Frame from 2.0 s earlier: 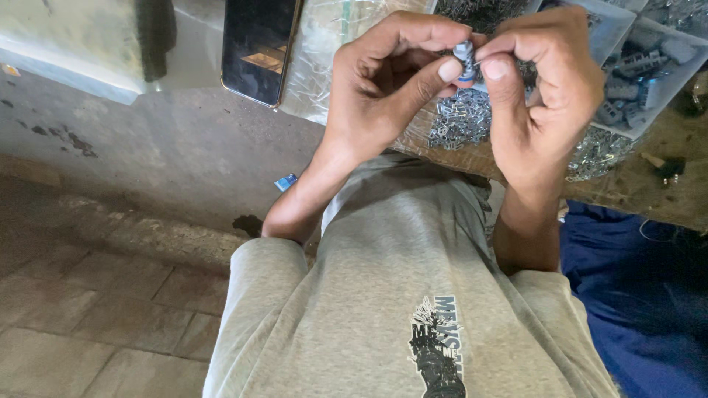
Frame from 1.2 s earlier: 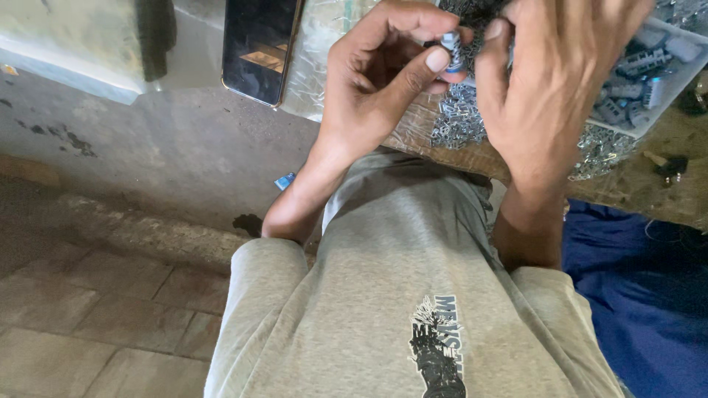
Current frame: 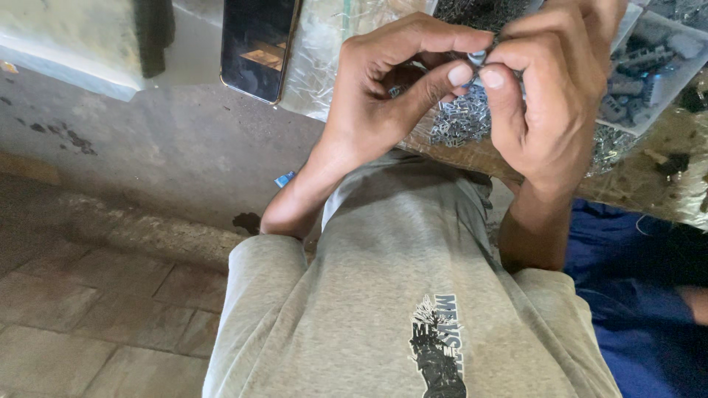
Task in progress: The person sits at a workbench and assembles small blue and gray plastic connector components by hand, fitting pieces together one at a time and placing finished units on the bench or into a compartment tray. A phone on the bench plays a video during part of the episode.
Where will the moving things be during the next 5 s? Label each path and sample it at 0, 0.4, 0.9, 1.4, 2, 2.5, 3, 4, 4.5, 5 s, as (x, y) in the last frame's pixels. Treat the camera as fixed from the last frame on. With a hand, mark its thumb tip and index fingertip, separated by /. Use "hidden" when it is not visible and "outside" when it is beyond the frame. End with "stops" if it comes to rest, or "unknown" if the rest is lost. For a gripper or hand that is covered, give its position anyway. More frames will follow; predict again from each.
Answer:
small gray and blue slotted cylinder: (476, 63) (479, 68) (473, 60) (478, 69) (480, 71) (481, 69) (430, 71) (451, 180) (453, 182) (460, 202)
tiny flat metal wafer: hidden hidden hidden hidden hidden hidden hidden hidden (523, 192) (479, 204)
left hand: (467, 74)/(480, 43) (465, 79)/(472, 56) (459, 68)/(461, 39) (465, 78)/(468, 50) (466, 81)/(470, 51) (462, 75)/(468, 47) (415, 79)/(420, 51) (442, 181)/(451, 159) (444, 184)/(453, 164) (452, 200)/(466, 185)
right hand: (481, 63)/(499, 57) (472, 70)/(504, 67) (499, 50)/(504, 57) (505, 38)/(510, 55) (503, 50)/(513, 67) (522, 71)/(536, 73) (672, 184)/(679, 172) (510, 188)/(515, 191) (516, 190)/(525, 197) (478, 202)/(489, 204)

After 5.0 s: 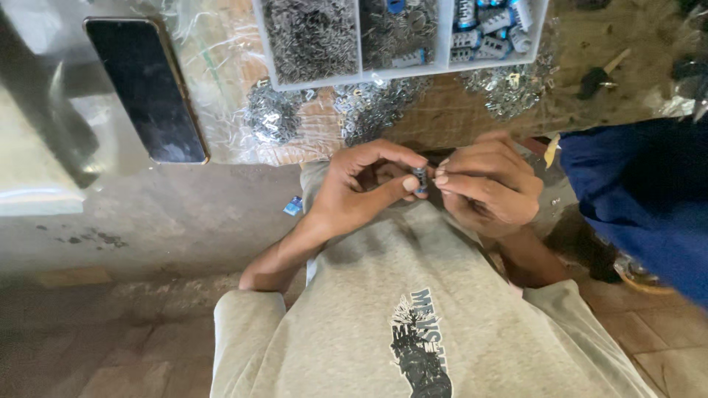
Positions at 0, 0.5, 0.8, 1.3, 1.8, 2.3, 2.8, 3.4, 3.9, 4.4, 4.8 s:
small gray and blue slotted cylinder: (420, 181) (421, 179) (419, 177) (425, 176) (409, 169) (408, 165) (411, 167) (418, 173) (421, 178) (400, 171) (397, 166)
left hand: (411, 182)/(420, 162) (416, 177)/(422, 156) (418, 186)/(418, 165) (420, 184)/(428, 160) (410, 177)/(414, 159) (406, 174)/(409, 152) (402, 169)/(408, 148) (415, 178)/(422, 159) (421, 188)/(426, 170) (397, 178)/(400, 156) (395, 172)/(398, 151)
right hand: (435, 176)/(442, 176) (421, 173)/(454, 184) (420, 185)/(432, 192) (429, 166)/(453, 190) (443, 129)/(460, 92) (440, 140)/(466, 92) (427, 162)/(440, 165) (420, 173)/(437, 165) (421, 188)/(439, 176) (419, 159)/(430, 131) (416, 157)/(433, 117)

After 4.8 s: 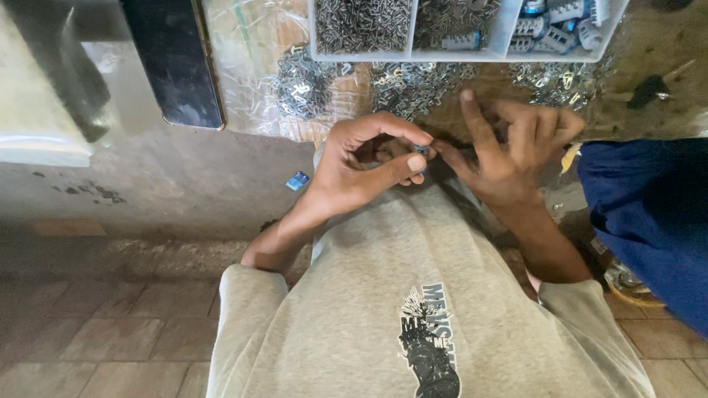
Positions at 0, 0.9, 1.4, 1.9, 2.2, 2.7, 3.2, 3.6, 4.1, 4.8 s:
small gray and blue slotted cylinder: (420, 156) (427, 160) (418, 154) (420, 155) (385, 159) (316, 138) (342, 138) (368, 146) (380, 173) (375, 144)
left hand: (418, 161)/(424, 140) (428, 168)/(433, 144) (417, 157)/(424, 137) (417, 161)/(425, 138) (378, 151)/(379, 135) (311, 136)/(302, 120) (337, 140)/(333, 119) (362, 149)/(364, 125) (375, 175)/(377, 158) (371, 151)/(371, 122)
right hand: (438, 147)/(463, 107) (437, 167)/(458, 175) (441, 150)/(447, 138) (422, 155)/(443, 161) (414, 146)/(411, 136) (363, 139)/(367, 94) (390, 143)/(383, 126) (390, 132)/(388, 133) (389, 168)/(409, 148) (403, 145)/(399, 145)

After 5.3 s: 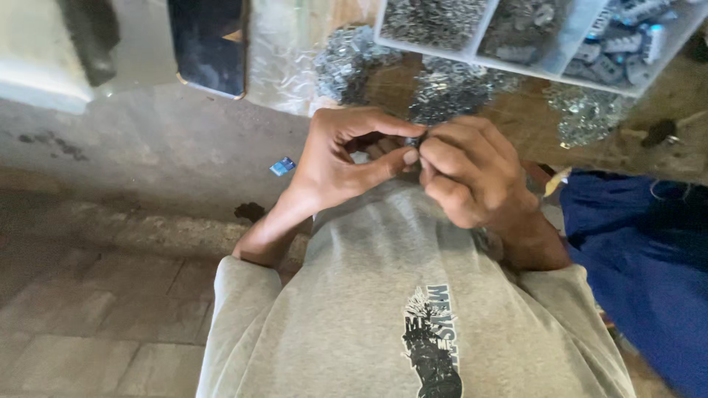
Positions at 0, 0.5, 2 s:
small gray and blue slotted cylinder: (413, 148) (455, 205) (436, 160)
left hand: (409, 157)/(417, 130) (448, 215)/(467, 199) (437, 170)/(439, 147)
right hand: (417, 155)/(433, 172) (452, 218)/(481, 200) (500, 197)/(467, 163)

